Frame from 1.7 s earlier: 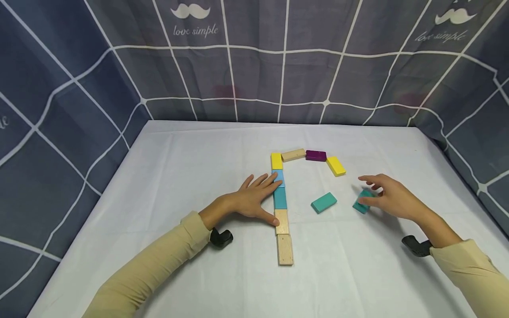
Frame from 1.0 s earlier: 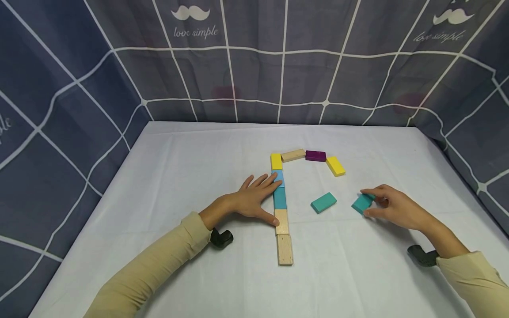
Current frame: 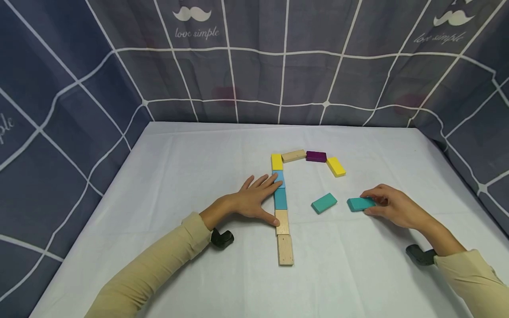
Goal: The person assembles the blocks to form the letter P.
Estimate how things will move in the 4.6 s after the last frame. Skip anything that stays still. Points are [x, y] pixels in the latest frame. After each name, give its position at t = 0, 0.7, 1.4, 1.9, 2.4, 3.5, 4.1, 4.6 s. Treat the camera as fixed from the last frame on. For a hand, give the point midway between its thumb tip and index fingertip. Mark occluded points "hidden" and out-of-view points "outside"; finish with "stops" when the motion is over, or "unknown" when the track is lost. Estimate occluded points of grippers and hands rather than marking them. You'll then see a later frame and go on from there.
teal rectangular block: [361, 204] [340, 187] [329, 182] stops
right hand: [364, 206] [343, 189] [332, 183] [334, 185] [335, 183] [334, 186] [324, 205] [317, 199]

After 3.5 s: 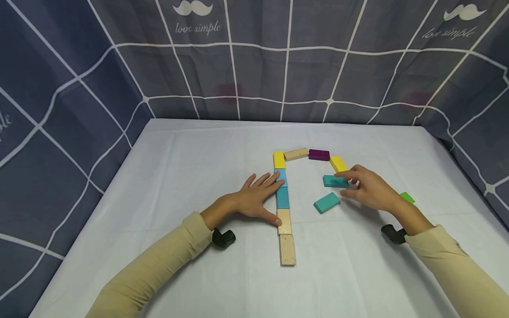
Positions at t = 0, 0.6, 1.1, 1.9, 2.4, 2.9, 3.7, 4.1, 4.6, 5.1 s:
teal rectangular block: [327, 202] [327, 203] [320, 197] [311, 184] stops
small green block: [406, 198] [406, 198] [406, 198] [406, 198] [406, 198] [406, 198] [406, 198] [406, 198] [405, 200] [362, 183]
right hand: [338, 186] [327, 205] [319, 199] [311, 185] [316, 186] [315, 184] [370, 188] [399, 195] [406, 201] [363, 185]

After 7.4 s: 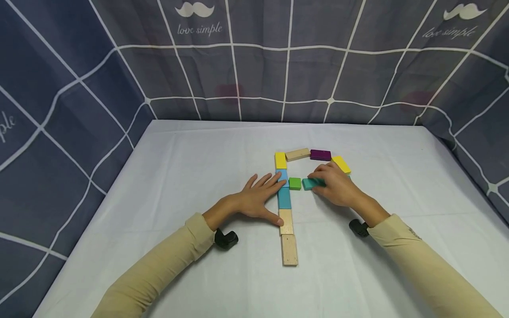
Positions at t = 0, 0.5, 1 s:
right hand: [311, 184] [322, 183] unknown

